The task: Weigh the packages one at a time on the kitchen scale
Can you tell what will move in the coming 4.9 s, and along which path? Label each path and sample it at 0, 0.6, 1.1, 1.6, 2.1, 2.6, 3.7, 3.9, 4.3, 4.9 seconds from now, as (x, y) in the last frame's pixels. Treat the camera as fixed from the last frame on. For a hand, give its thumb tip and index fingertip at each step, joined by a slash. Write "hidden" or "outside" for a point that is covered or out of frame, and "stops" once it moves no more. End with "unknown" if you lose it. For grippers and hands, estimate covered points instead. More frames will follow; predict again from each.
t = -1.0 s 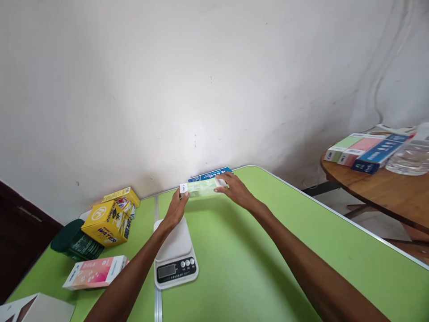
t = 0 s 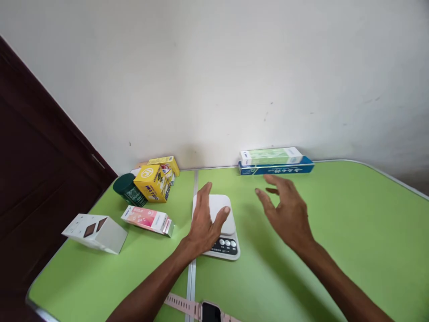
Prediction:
pink and white toothpaste box: (146, 219) (144, 219) (145, 219) (194, 209) (205, 207) (205, 207) (270, 145) (269, 147) (267, 152) (267, 152)
left hand: (224, 206)/(210, 183) (133, 217)/(121, 210) (133, 214)/(120, 211) (170, 229)/(161, 207) (179, 230)/(170, 208) (177, 223)/(168, 206) (256, 150)/(242, 143) (256, 152)/(241, 146) (251, 161)/(230, 154) (140, 223)/(130, 213)
right hand: (256, 190)/(259, 176) (157, 233)/(159, 208) (156, 234)/(167, 214) (204, 215)/(224, 198) (251, 214)/(245, 208) (245, 218)/(239, 207) (301, 136)/(298, 139) (293, 140)/(295, 142) (293, 143)/(308, 146) (166, 243)/(175, 222)

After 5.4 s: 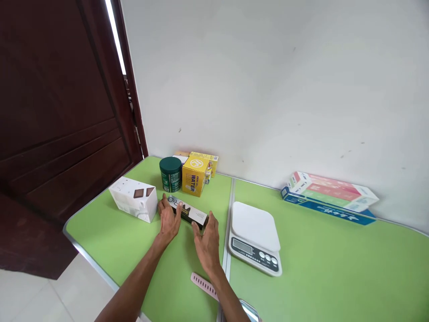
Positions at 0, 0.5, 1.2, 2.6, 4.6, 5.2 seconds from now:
black and silver R&O box: (186, 211) (226, 206) (257, 221) (340, 174) stops
white box with brown squares: (133, 199) (133, 199) (133, 199) (133, 199) (170, 201) (270, 212)
left hand: (179, 200)/(168, 194) (207, 207)/(196, 192) (214, 206)/(208, 199) (338, 173)/(311, 161) (151, 217)/(147, 203) (246, 221)/(238, 203)
right hand: (194, 220)/(207, 209) (242, 218)/(257, 207) (313, 246)/(309, 236) (383, 171)/(379, 172) (187, 219)/(195, 202) (290, 232)/(290, 217)

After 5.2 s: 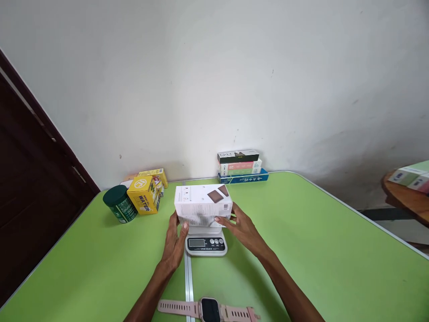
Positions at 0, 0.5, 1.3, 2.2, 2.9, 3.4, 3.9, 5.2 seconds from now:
white box with brown squares: (203, 205) (202, 205) (200, 202) (261, 176) stops
yellow WATER box: (144, 194) (144, 194) (144, 194) (144, 194) (144, 194) (144, 194) (146, 197) (204, 199)
left hand: (185, 223)/(181, 208) (165, 216)/(168, 211) (182, 217)/(176, 202) unknown
right hand: (215, 216)/(217, 202) (246, 208)/(233, 210) (228, 214)/(225, 202) (277, 175)/(276, 179) unknown

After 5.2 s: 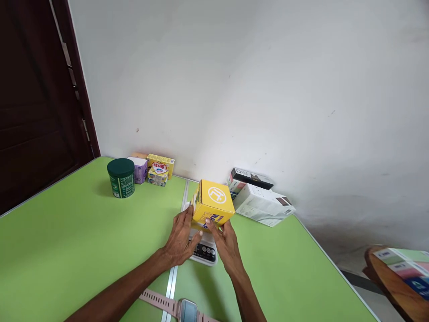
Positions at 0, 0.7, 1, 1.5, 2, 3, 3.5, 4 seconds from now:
yellow WATER box: (213, 204) (210, 206) (210, 206) (208, 202) (271, 218) (287, 225) stops
left hand: (200, 231)/(194, 205) (164, 202)/(164, 199) (170, 206)/(167, 199) (205, 214)/(199, 198) (267, 233)/(262, 210) (247, 254)/(245, 226) (112, 180)/(96, 180) unknown

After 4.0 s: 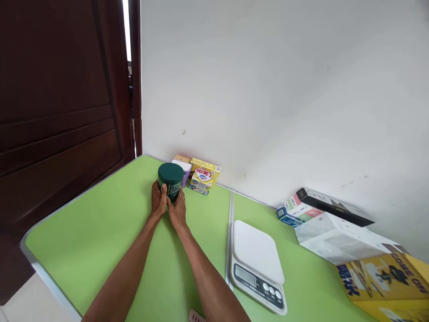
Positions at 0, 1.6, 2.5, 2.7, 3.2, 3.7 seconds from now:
dark green round tub: (170, 181) (288, 244) (288, 244) (288, 243) (364, 260) (364, 266)
right hand: (166, 196)/(178, 185) (310, 274)/(303, 254) (319, 274)/(300, 257) (311, 275)/(300, 253) (380, 299)/(382, 276) outside

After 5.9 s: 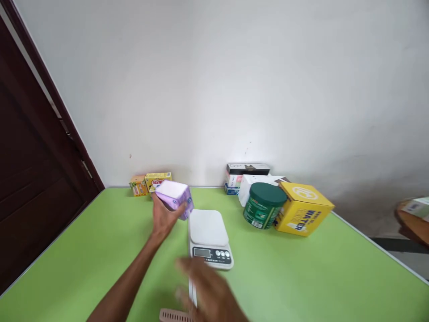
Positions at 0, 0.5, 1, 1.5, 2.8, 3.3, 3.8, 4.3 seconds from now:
purple and white pack: (175, 198) (209, 211) (207, 213) (207, 213) (325, 239) (319, 242) (319, 242) hidden
left hand: (185, 203)/(164, 193) (221, 219)/(195, 202) (180, 219)/(171, 214) (177, 219)/(171, 215) (343, 260)/(300, 223) (303, 270)/(337, 284) (159, 247)/(153, 233) (141, 196)/(142, 197)
right hand: (178, 304)/(161, 277) (228, 227)/(224, 214) (251, 227)/(245, 237) (248, 227)/(247, 240) (348, 248)/(333, 234) (286, 263)/(268, 245) (158, 240)/(146, 226) (160, 197)/(161, 189)

